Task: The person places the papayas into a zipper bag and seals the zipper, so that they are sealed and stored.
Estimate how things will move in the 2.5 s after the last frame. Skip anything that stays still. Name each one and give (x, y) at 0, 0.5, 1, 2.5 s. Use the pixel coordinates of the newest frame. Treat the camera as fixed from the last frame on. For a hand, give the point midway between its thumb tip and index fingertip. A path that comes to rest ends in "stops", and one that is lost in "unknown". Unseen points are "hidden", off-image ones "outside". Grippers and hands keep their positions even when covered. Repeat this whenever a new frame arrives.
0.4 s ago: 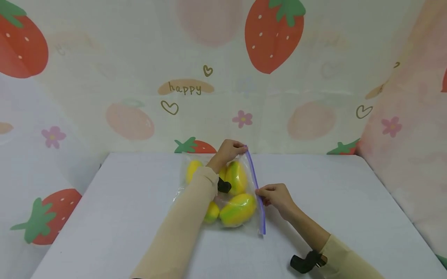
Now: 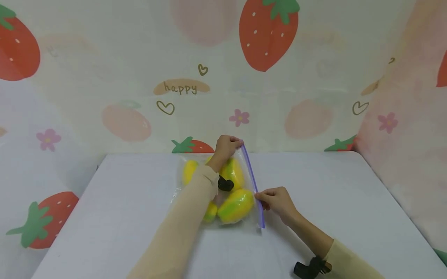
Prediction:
right hand: (251, 194) (254, 201) (251, 201) (251, 215)

